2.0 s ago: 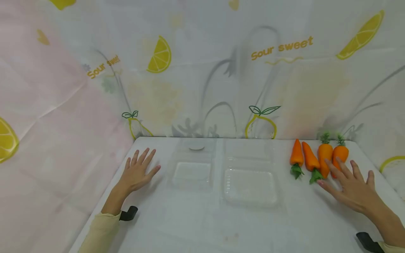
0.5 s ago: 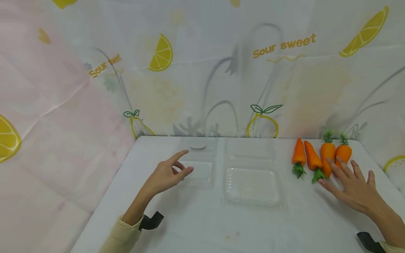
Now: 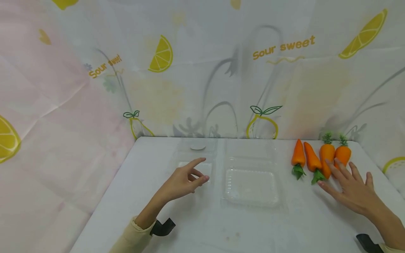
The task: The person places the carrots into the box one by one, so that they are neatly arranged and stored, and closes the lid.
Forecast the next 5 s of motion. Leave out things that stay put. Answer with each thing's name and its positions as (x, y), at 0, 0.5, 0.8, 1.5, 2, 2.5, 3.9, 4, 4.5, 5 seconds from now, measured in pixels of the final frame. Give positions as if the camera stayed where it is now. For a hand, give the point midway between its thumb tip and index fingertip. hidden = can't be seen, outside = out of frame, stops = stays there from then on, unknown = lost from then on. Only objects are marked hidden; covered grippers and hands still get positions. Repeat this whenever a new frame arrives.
left hand: (203, 169) (217, 179) (220, 181) (220, 172) stops
right hand: (321, 172) (320, 172) (321, 172) (320, 173) (320, 173) (321, 171) (345, 157) stops

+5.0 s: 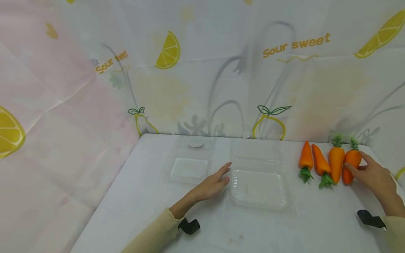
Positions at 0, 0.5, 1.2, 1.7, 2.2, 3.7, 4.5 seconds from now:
orange toy carrot: (351, 164) (352, 164) (352, 166) (358, 166) (350, 162) (315, 163) (293, 168)
right hand: (354, 161) (353, 160) (355, 160) (362, 160) (355, 156) (313, 155) (290, 161)

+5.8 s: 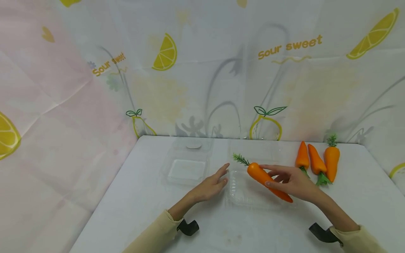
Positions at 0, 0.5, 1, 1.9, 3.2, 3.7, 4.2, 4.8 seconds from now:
orange toy carrot: (266, 180) (261, 186) (257, 191) (255, 196) stops
right hand: (261, 176) (255, 184) (251, 190) (249, 196) (263, 179) (273, 173) (281, 169) (293, 166)

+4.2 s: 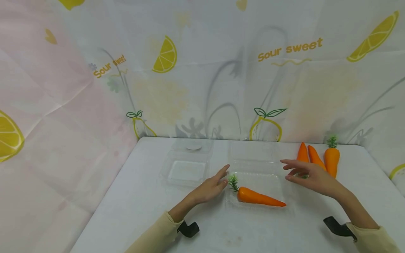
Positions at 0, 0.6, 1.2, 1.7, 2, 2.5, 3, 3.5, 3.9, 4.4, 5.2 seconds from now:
right hand: (281, 171) (293, 167) (304, 165) (313, 163) (316, 161) (323, 160) (332, 157) (337, 156) (337, 157) (334, 158) (333, 160)

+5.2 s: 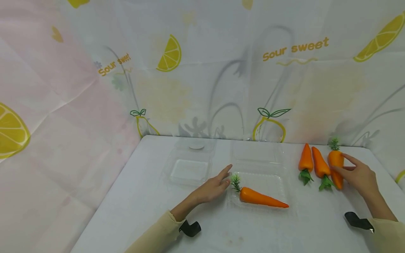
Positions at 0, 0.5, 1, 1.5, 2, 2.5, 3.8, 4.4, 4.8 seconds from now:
orange toy carrot: (337, 167) (338, 168) (339, 165) (336, 164) (330, 161) (322, 161) (303, 163) (294, 165) (289, 167)
right hand: (337, 161) (338, 161) (340, 159) (337, 157) (330, 154) (321, 154) (301, 156) (293, 158) (286, 160)

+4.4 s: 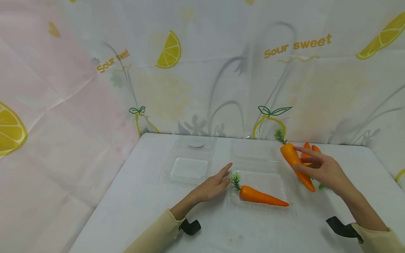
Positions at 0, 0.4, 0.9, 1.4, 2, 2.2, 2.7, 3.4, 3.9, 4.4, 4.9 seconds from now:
orange toy carrot: (296, 164) (290, 166) (282, 172) (273, 176) (265, 183) (265, 184) (263, 187) stops
right hand: (294, 157) (287, 159) (276, 166) (266, 171) (258, 179) (257, 181) (256, 183) (256, 185) (256, 186) (256, 185) (263, 175)

